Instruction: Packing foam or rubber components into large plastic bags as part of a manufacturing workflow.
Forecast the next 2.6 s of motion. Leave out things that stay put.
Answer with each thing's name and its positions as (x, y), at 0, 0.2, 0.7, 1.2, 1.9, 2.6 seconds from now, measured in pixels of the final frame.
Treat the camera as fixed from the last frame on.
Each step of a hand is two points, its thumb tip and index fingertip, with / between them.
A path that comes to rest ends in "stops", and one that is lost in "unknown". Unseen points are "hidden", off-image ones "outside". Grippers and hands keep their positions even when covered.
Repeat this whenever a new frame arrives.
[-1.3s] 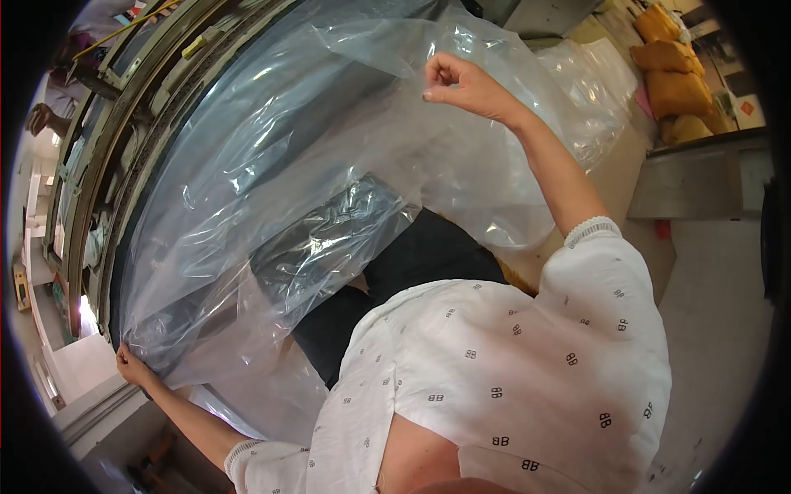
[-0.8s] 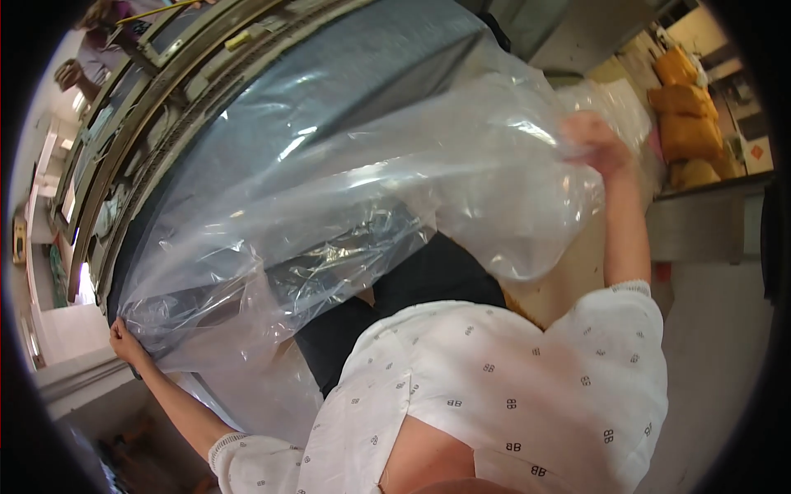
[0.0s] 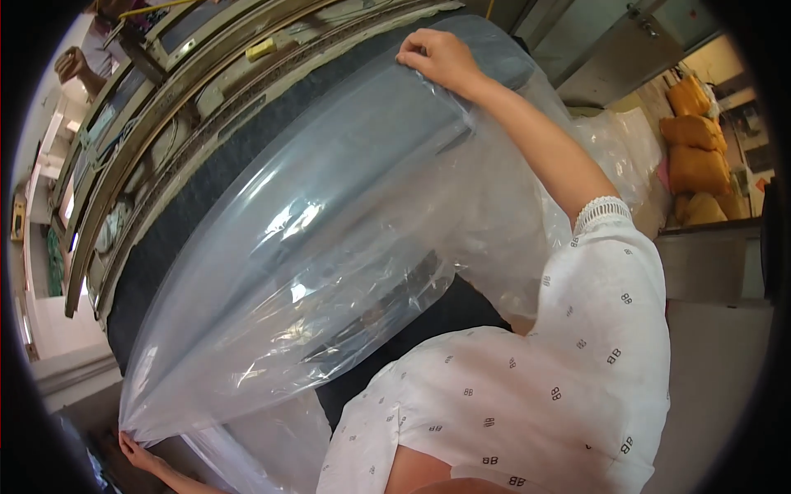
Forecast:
large clear plastic bag: (309, 253) (317, 257) (299, 253) (294, 219) (297, 194) (306, 210)
left hand: (122, 432)/(120, 428) (144, 459)/(140, 453) (123, 442)/(120, 434) (100, 328)/(101, 323) (99, 314)/(103, 314) (86, 352)/(85, 347)
right hand: (407, 53)/(412, 51) (391, 57)/(396, 52) outside (436, 2)/(435, 1) outside outside/(490, 7)

